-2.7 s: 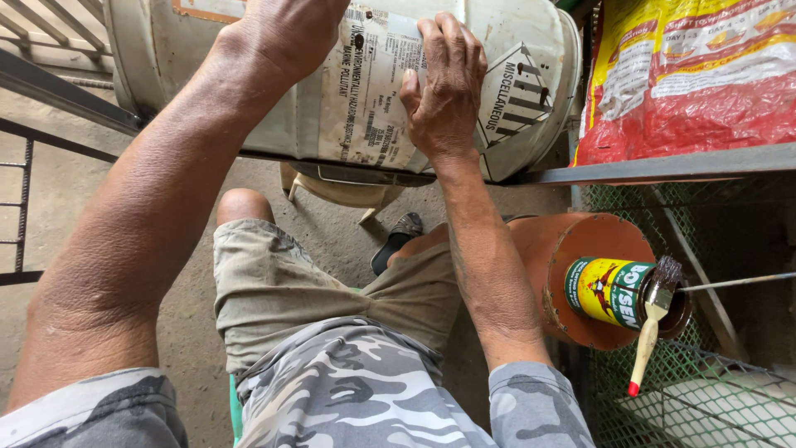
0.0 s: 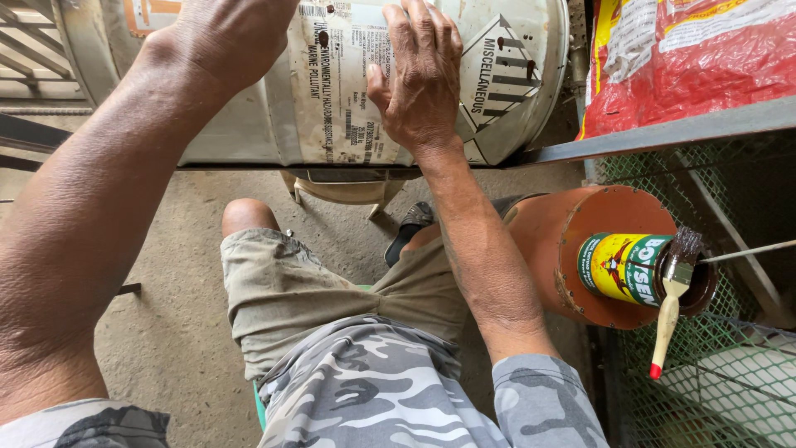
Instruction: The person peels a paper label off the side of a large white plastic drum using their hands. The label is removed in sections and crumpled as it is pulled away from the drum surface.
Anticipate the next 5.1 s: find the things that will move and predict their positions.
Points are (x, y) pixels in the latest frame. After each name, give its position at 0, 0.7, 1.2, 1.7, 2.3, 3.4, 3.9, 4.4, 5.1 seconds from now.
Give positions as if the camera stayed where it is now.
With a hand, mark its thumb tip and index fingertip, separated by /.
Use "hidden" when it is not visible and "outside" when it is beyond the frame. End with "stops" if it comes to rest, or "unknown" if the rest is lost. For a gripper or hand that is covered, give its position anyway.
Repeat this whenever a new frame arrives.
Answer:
left hand: (273, 13)/(281, 8) (293, 18)/(302, 9) unknown

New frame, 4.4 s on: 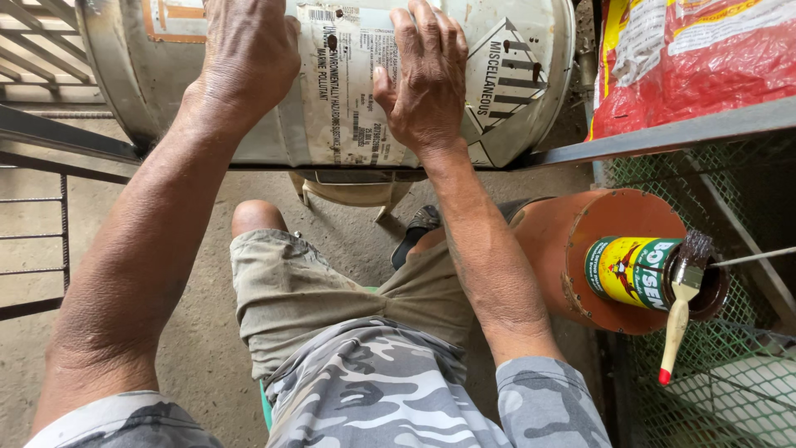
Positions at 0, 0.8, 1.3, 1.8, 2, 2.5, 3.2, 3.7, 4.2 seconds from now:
left hand: (281, 18)/(287, 0) (278, 12)/(286, 8) outside/(283, 3) (294, 5)/(299, 2) (298, 13)/outside (291, 6)/(290, 2) (278, 3)/(283, 5) unknown

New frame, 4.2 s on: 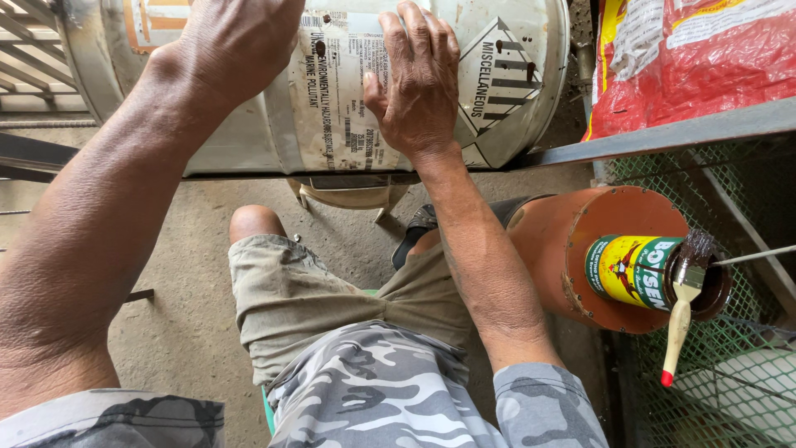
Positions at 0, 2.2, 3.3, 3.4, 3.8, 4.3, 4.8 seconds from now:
right hand: (374, 73)/(389, 14) (376, 71)/(391, 12) (417, 18)/outside outside outside outside outside

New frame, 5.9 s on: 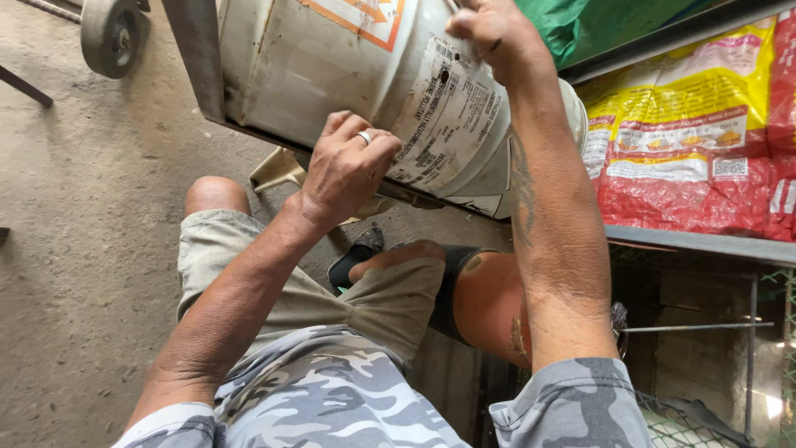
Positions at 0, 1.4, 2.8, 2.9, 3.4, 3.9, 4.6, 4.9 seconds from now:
left hand: (392, 150)/(394, 147) (406, 112)/(429, 91) (408, 110)/(422, 96) (407, 109)/(423, 95) (398, 112)/(435, 89) (396, 121)/(431, 91) (413, 149)/(420, 141) (408, 121)/(417, 101)
right hand: (454, 32)/(443, 15) (461, 151)/(498, 113) (447, 152)/(494, 116) stops

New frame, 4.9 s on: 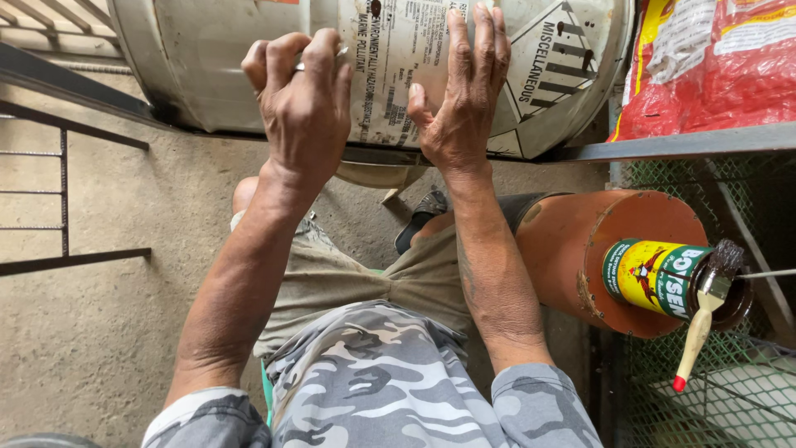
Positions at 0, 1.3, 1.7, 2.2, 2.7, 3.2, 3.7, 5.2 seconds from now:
torn strip of white paper label: (342, 51) hidden hidden hidden hidden (349, 76) (345, 64) (363, 78)
left hand: (346, 62)/(333, 34) (348, 53)/(340, 22) (356, 60)/(346, 36) (360, 67)/(351, 44) (361, 74)/(353, 51) (373, 118)/(373, 107) (348, 104)/(321, 87) (356, 84)/(355, 77)

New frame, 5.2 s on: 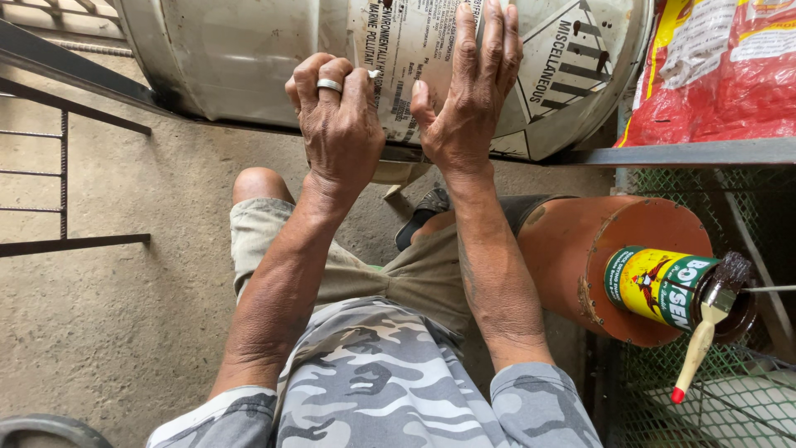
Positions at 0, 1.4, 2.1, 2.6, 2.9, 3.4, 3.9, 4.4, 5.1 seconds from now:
torn strip of white paper label: (373, 75) (382, 96) (388, 106) (390, 114) (394, 118) (397, 122) (399, 127) (401, 131) (404, 136)
left hand: (365, 81)/(365, 73) (375, 100)/(374, 95) (379, 110)/(381, 104) (381, 118)/(383, 111) (384, 122)/(385, 115) (387, 126)/(388, 119) (390, 132)/(391, 123) (389, 140)/(391, 126) (392, 147)/(395, 130)

